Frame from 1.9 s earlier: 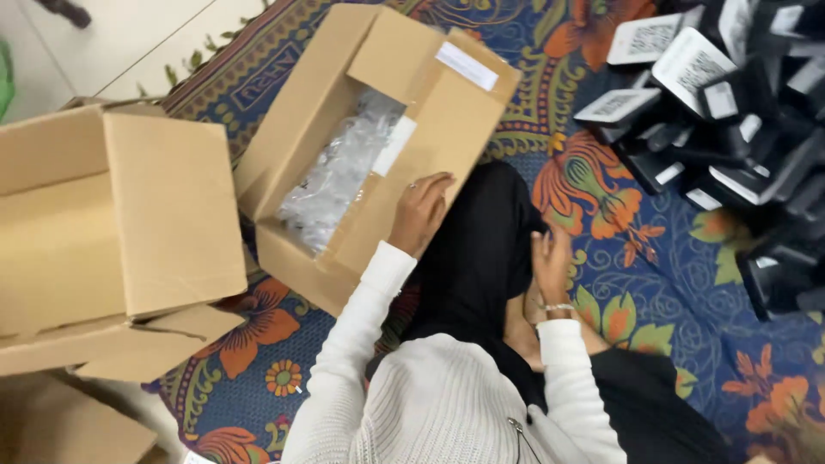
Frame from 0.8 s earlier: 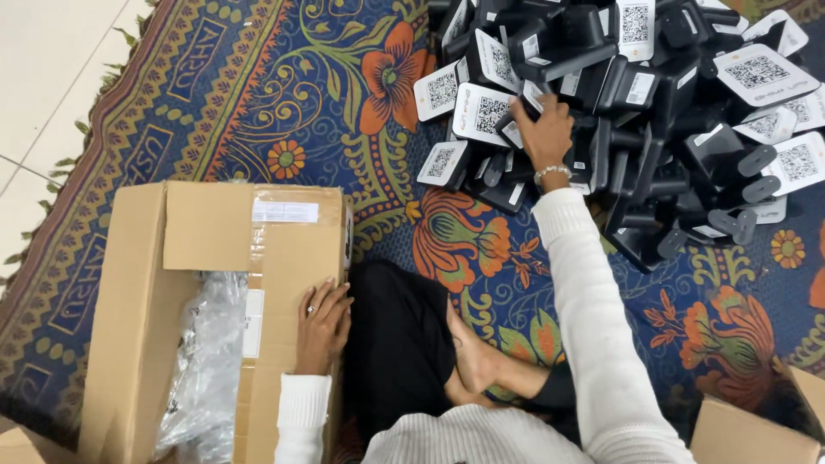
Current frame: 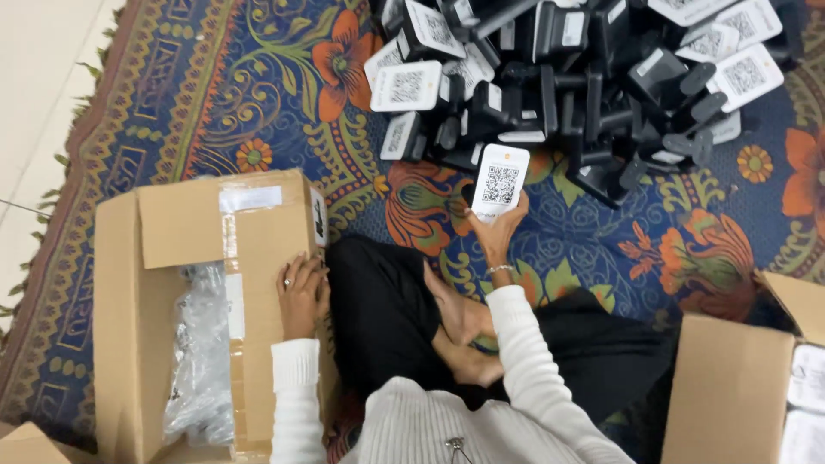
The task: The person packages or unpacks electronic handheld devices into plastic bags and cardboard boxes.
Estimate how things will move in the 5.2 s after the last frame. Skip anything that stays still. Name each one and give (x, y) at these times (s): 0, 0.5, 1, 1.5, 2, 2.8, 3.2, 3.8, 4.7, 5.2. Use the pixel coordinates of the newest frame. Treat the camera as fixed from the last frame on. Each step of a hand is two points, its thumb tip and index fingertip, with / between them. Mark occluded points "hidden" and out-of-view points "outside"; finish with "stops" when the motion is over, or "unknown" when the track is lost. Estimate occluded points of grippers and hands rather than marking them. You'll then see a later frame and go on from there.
black device with white QR-code face: (499, 182) (499, 240) (514, 238) stops
clear plastic bag: hidden hidden (204, 338) (137, 301) (418, 233) (510, 323) (508, 324) (549, 304) (569, 295) (559, 293)
left hand: (325, 281)/(326, 271) (321, 291)/(320, 279) (197, 350)/(173, 340) (109, 345)/(101, 341) (333, 244)/(339, 222) (474, 256)/(492, 256) (473, 263)/(491, 262) (486, 278)/(492, 270) (520, 311)/(511, 299) (489, 289)/(487, 285)
right hand: (465, 209)/(522, 188) (470, 254)/(526, 239) (381, 339)/(375, 328) (369, 348)/(362, 338) (474, 258)/(476, 235) (577, 269)/(577, 248) (561, 283)/(565, 260) (617, 259)/(620, 256) (630, 248)/(632, 251) (621, 250)/(622, 250)

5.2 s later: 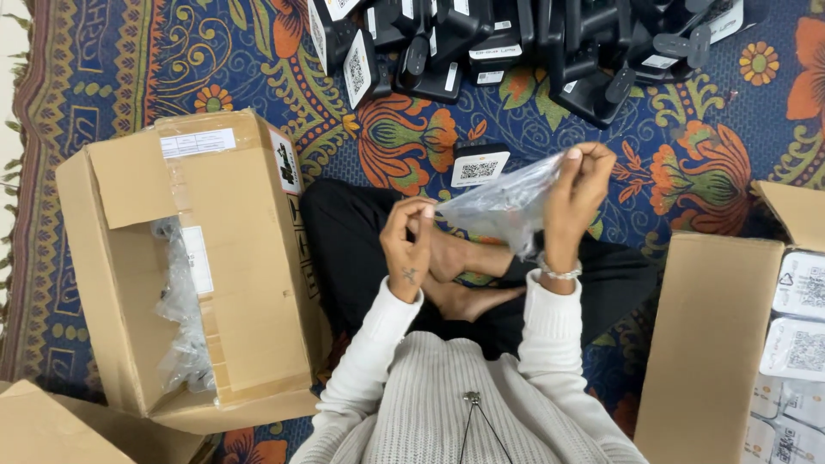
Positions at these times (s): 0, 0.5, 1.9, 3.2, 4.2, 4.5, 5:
clear plastic bag: (507, 206) (480, 203) (475, 198) (486, 228) (440, 201) (446, 201) (447, 203)
left hand: (435, 212)/(432, 208) (409, 181)/(403, 173) (390, 147)/(401, 146) (404, 157)/(403, 158) (379, 171)/(376, 151) (375, 194)/(371, 181) (378, 220)/(379, 225)
right hand: (567, 150)/(569, 151) (548, 162)/(552, 160) (549, 198)/(553, 184) (579, 228)/(583, 229) (501, 221)/(503, 206) (491, 217)/(491, 211) (513, 211)/(512, 215)

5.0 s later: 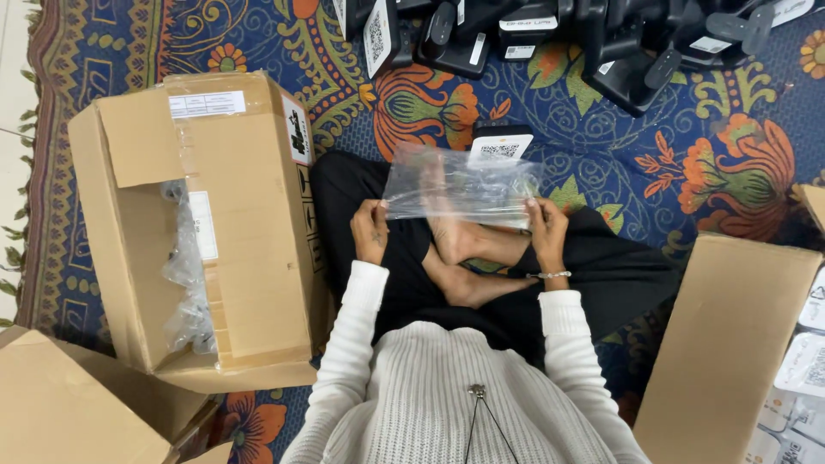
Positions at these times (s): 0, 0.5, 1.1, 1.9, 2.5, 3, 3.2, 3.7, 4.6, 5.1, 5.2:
black device with white QR-code face: (500, 147) (500, 147) (500, 147) (500, 147) (500, 147) (500, 147) (500, 147) (500, 147) (577, 191) (554, 196) (554, 200)
clear plastic bag: (460, 188) (452, 203) (448, 220) (454, 184) (407, 111) (400, 181) (402, 171) (396, 105) (470, 141) (456, 149) (461, 159)
left hand: (388, 202)/(389, 207) (382, 211)/(380, 209) (384, 238)/(390, 222) (383, 199)/(375, 152) (497, 196)/(479, 145) (471, 173)/(471, 161) (462, 160)/(458, 148) (454, 116)/(456, 64) (463, 168)/(479, 120) (473, 199)/(491, 151) (479, 204)/(499, 159)
right hand: (529, 201)/(528, 205) (506, 256)/(509, 245) (502, 214)/(499, 219) (558, 154)/(551, 158) (501, 147)/(499, 148) (480, 150)/(480, 148) (476, 141)/(479, 141) (503, 131)/(502, 114) (596, 170)/(572, 167) (563, 181)/(557, 175) (556, 187)/(560, 180)

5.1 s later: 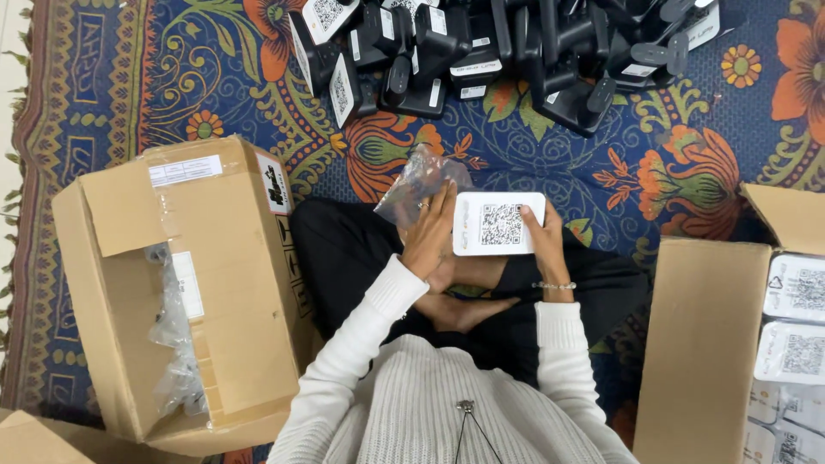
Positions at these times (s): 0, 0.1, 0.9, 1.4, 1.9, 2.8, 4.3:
black device with white QR-code face: (498, 224) (498, 228) (456, 217) (465, 205) (467, 207) (491, 204) (467, 216)
clear plastic bag: (420, 187) (426, 195) (453, 212) (464, 211) (470, 220) (489, 199) (466, 217)
left hand: (442, 231)/(452, 186) (448, 235)/(460, 192) (487, 266)/(506, 234) (492, 268)/(507, 239) (462, 258)/(465, 242) (462, 198)/(471, 179) (448, 222)/(463, 188)
right hand: (526, 205)/(520, 200) (519, 212)/(523, 205) (508, 239)/(495, 226) (474, 241)/(471, 220) (501, 262)/(505, 222) (521, 198)/(539, 194) (454, 221)/(463, 182)

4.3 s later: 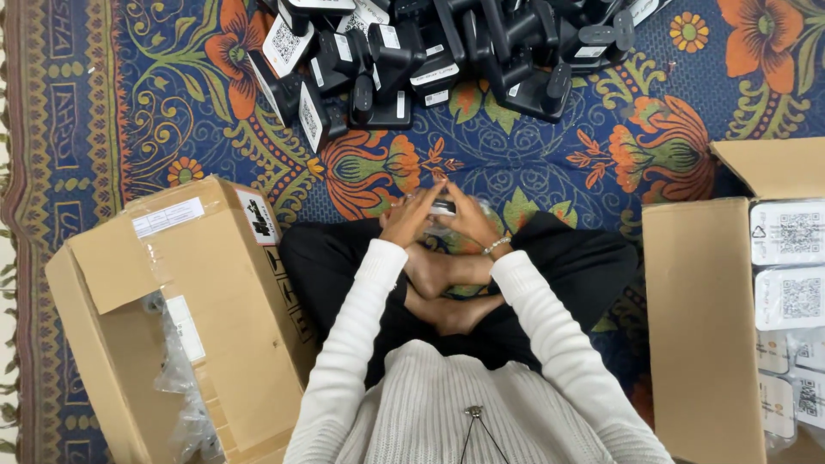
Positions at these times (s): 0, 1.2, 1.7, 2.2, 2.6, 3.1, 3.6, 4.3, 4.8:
black device with white QR-code face: (442, 209) outside outside outside outside outside stops
clear plastic bag: (445, 211) outside outside outside outside outside stops
black device with white QR-code face: outside outside outside outside outside outside outside outside (643, 36)
left hand: (429, 220)/(437, 184) (582, 336)/(609, 313) (579, 337)/(602, 312) (580, 341)/(604, 316) (580, 343)/(605, 318) (553, 309)/(571, 284) (489, 253)/(472, 220) (489, 268)/(473, 234) (493, 256)/(478, 217)
right hand: (434, 217)/(436, 178) outside outside outside outside outside (662, 55)/(663, 50) outside (637, 81)/(636, 73)

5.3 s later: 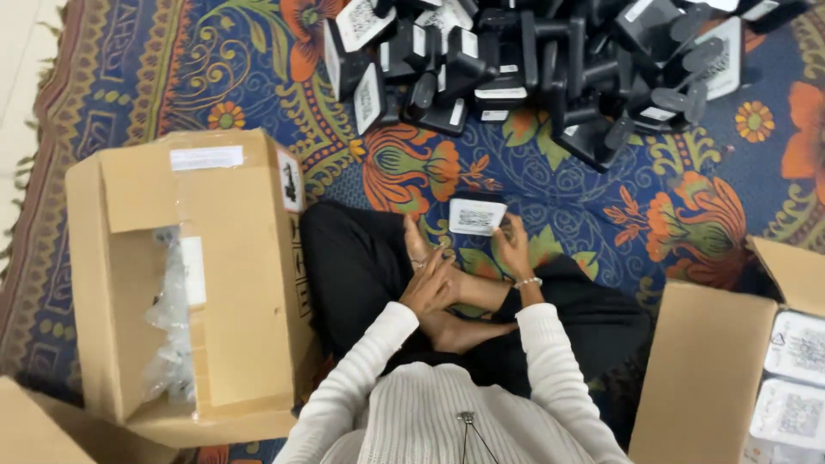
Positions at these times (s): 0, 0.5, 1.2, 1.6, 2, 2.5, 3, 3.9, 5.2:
clear plastic bag with recycling mark: hidden (168, 313) (78, 352) (359, 252) (433, 274) (454, 290) (456, 272) (487, 253) (451, 264)
left hand: (447, 284)/(450, 256) (170, 325)/(157, 314) (24, 386)/(32, 377) (280, 248)/(290, 247) (366, 219)/(348, 205) (469, 251)/(468, 231) (470, 258)/(467, 250) (418, 242)/(419, 238) (387, 218)/(391, 217)
right hand: (497, 226)/(499, 216) (457, 258)/(461, 252) (444, 267)/(446, 260) (390, 262)/(417, 217) (490, 222)/(478, 227) (489, 251)/(487, 256) (493, 257)/(489, 244) (564, 216)/(567, 214) (540, 238)/(554, 236)

